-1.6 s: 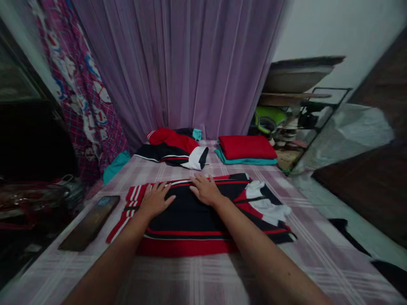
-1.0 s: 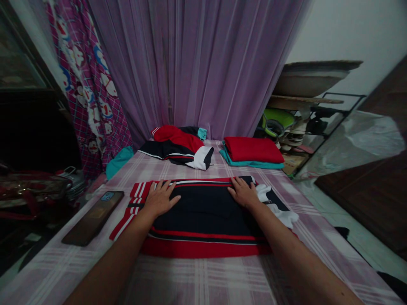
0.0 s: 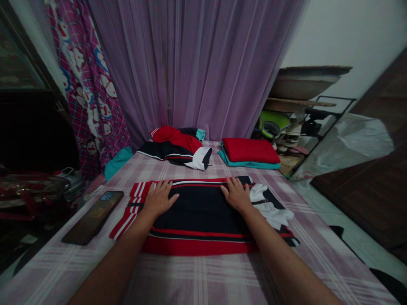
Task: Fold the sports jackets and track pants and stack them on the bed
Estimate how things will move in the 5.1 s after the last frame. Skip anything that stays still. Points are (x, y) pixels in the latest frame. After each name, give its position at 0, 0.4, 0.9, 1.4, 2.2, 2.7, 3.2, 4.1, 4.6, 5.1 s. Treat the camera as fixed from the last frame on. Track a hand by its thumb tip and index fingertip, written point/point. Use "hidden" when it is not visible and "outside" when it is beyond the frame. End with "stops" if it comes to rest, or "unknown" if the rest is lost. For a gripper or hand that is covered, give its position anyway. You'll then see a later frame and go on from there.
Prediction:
red, navy and white sports jacket: (202, 216) (202, 216) (202, 216) (207, 216) (203, 215) (204, 216) (204, 216) (204, 216) (204, 216) (208, 224)
left hand: (177, 194)/(172, 182) (175, 190)/(171, 181) (182, 202)/(178, 190) (144, 186)/(145, 181) (146, 178)/(143, 177) (171, 193)/(164, 181) unknown
right hand: (221, 186)/(226, 178) (207, 206)/(207, 193) (207, 206)/(207, 193) (208, 206)/(207, 193) (208, 206)/(208, 193) (209, 206)/(208, 193) (224, 186)/(226, 179) (210, 213)/(210, 199) (212, 212)/(212, 200) (226, 227)/(223, 213)

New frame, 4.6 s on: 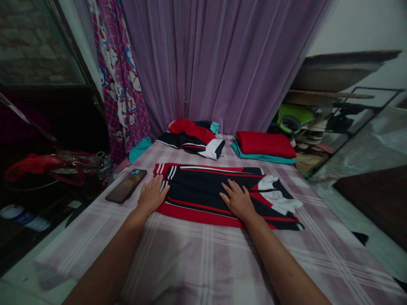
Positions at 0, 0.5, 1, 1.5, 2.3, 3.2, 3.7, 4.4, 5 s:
left hand: (165, 187)/(162, 177) (149, 194)/(145, 193) (149, 195)/(146, 195) (149, 194)/(147, 194) (140, 194)/(140, 189) (178, 205)/(178, 192) (177, 204)/(178, 192) (178, 204)/(178, 191) (178, 199)/(179, 189)
right hand: (222, 194)/(222, 184) (233, 207)/(231, 196) (234, 207)/(232, 196) (234, 207)/(232, 196) (234, 207)/(232, 196) (230, 205)/(231, 189) (229, 204)/(230, 188) (230, 207)/(230, 194) (226, 208)/(225, 195)

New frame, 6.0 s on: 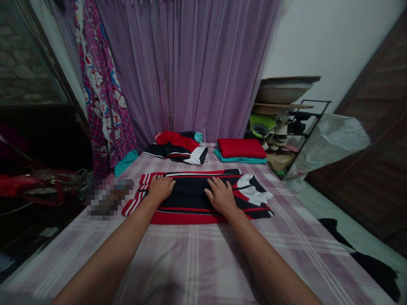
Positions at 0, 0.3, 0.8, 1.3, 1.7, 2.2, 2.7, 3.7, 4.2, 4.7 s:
red, navy and white sports jacket: (196, 197) (196, 197) (196, 197) (198, 197) (191, 198) (188, 194) (207, 189) (205, 199) (201, 200) (201, 200)
left hand: (174, 181)/(172, 182) (172, 186)/(170, 177) (174, 186)/(171, 178) (157, 175)/(159, 173) (148, 176)/(149, 175) (151, 175)/(149, 176) unknown
right hand: (206, 189)/(207, 180) (196, 184)/(195, 177) (223, 180)/(226, 173) (180, 202)/(177, 199) (140, 227)/(144, 214) (146, 211)/(146, 211) (195, 198)/(196, 202) (237, 169)/(234, 165) (224, 177)/(229, 175) (218, 177)/(218, 174)

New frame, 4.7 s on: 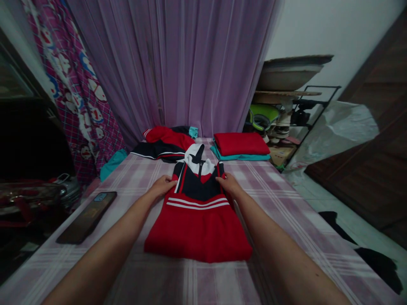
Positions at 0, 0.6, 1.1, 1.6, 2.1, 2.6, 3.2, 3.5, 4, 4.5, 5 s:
red, navy and white sports jacket: (198, 213) (195, 209) (195, 206) (193, 208) (194, 202) (194, 207) (194, 198) stops
left hand: (178, 181)/(175, 180) (166, 177)/(166, 171) (161, 211)/(159, 216) (168, 219)/(164, 221) (166, 212)/(156, 214) (165, 205)/(159, 213) (164, 199)/(162, 201) (158, 198)/(158, 196) (184, 216)/(181, 200) (178, 254)/(179, 216) (166, 242)/(174, 212)
right hand: (217, 180)/(216, 175) (214, 173)/(215, 166) (230, 207)/(232, 216) (226, 215)/(228, 223) (234, 208)/(236, 211) (222, 197)/(227, 209) (227, 194)/(228, 199) (230, 195)/(229, 194) (212, 215)/(210, 200) (223, 247)/(217, 213) (231, 231)/(219, 207)

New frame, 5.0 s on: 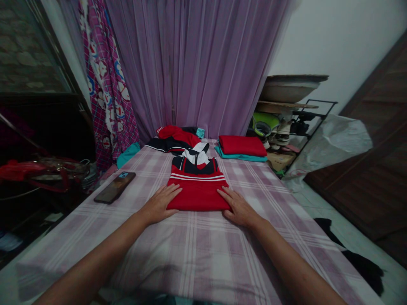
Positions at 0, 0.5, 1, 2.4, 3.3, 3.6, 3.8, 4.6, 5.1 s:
red, navy and white sports jacket: (198, 182) (198, 183) (194, 189) (193, 190) stops
left hand: (174, 210)/(182, 189) (167, 193)/(170, 189) (170, 162)/(168, 165) (180, 179)/(178, 172) (165, 187)/(164, 191) (164, 189)/(161, 195) (163, 188)/(160, 186) (188, 188)/(184, 177) (187, 186)/(184, 179)
right hand: (226, 209)/(218, 190) (235, 198)/(225, 192) (225, 172)/(227, 164) (206, 183)/(209, 176) (223, 192)/(224, 192) (222, 191)/(222, 195) (224, 190)/(226, 186) (200, 174)/(201, 165) (193, 181)/(196, 173)

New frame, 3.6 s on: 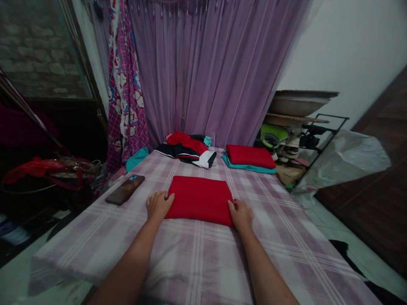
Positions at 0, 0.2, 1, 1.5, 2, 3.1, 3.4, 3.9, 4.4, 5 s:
red, navy and white sports jacket: (200, 200) (200, 200) (200, 200) (200, 200) (200, 200) (200, 200) (202, 192) (240, 144) (251, 152) (252, 152)
left hand: (172, 195)/(169, 201) (172, 195)/(168, 192) (196, 196)/(192, 185) (195, 194)/(192, 187) (197, 186)/(194, 179) (176, 193)/(173, 194) (182, 181)/(179, 177) (226, 138)/(227, 132) (235, 161)/(230, 156) (194, 187)/(197, 188)
right hand: (230, 202)/(230, 206) (233, 201)/(234, 197) (209, 183)/(210, 174) (201, 190)/(204, 182) (201, 191)/(204, 184) (225, 205)/(229, 211) (226, 194)/(228, 194) (262, 146)/(265, 145) (256, 156)/(258, 151) (234, 188)/(231, 185)

